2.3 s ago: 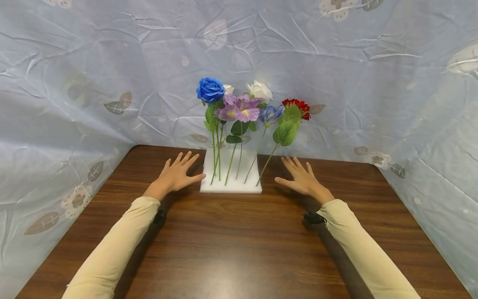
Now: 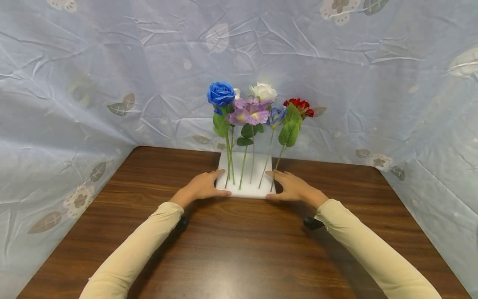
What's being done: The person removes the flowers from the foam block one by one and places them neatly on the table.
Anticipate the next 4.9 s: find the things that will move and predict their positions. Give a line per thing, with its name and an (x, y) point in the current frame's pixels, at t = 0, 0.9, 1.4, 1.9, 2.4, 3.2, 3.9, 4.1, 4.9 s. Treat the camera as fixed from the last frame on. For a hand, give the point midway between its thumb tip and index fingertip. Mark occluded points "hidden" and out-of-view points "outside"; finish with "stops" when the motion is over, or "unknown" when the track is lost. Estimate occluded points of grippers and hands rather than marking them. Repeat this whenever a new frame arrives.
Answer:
white foam block: (245, 175) (256, 176) stops
purple flower: (251, 114) (261, 114) (262, 114) (262, 114) (262, 114) (262, 114) (262, 117) (264, 116) (273, 112)
large blue rose: (221, 97) (233, 98) stops
left hand: (227, 181) (237, 181) (237, 173) (239, 163) (257, 159) (263, 162) (266, 163) stops
right hand: (266, 183) (276, 186) (276, 186) unknown

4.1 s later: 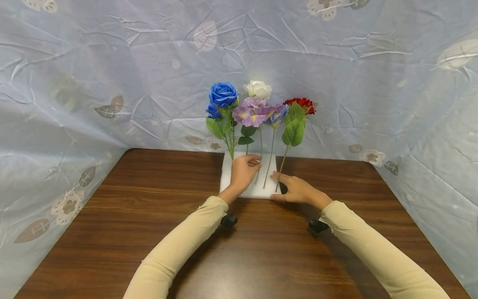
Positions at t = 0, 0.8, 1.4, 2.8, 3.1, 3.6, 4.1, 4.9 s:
purple flower: (255, 115) (264, 110) (260, 101) (180, 86) (167, 95) (153, 110) (148, 126) (146, 145)
left hand: (260, 162) (262, 160) (250, 159) (179, 148) (163, 153) (147, 163) (140, 174) (136, 186)

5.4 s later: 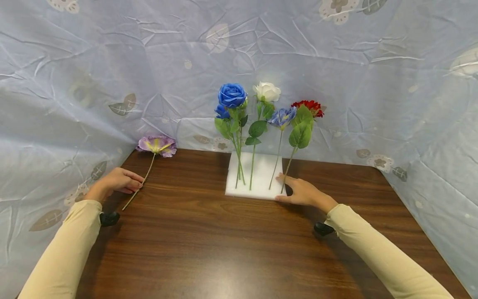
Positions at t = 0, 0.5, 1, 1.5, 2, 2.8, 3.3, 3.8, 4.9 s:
small white rose with leaves: (241, 132) (241, 132) (241, 132) (241, 132) (241, 132) (241, 132) (241, 132) (247, 131) (252, 132)
left hand: (143, 183) (143, 183) (143, 182) (146, 176) (174, 163) (231, 162) (239, 168) stops

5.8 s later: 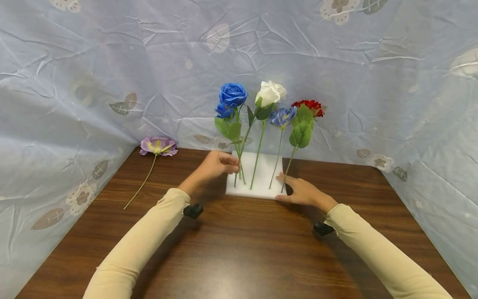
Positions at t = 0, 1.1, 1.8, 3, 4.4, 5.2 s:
small white rose with leaves: (250, 126) (191, 109) (170, 129) (166, 162) stops
left hand: (238, 167) (191, 156) (161, 172) (150, 189) stops

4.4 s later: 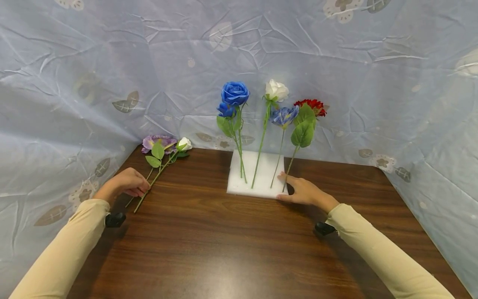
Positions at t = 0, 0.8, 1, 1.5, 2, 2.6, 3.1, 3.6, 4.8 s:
left hand: (149, 189) (150, 187) (151, 183) (171, 162) (211, 153) (237, 155) (240, 156) stops

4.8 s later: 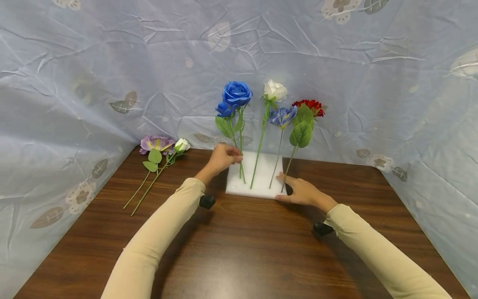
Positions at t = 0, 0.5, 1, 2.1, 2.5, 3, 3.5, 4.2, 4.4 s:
large blue rose: (238, 96) (235, 88) (230, 87) (183, 91) (177, 96) (175, 103) (182, 114) (188, 129) (189, 132)
left hand: (241, 157) (239, 151) (228, 153) (184, 161) (174, 164) (167, 169) (166, 176) (168, 185) (168, 186)

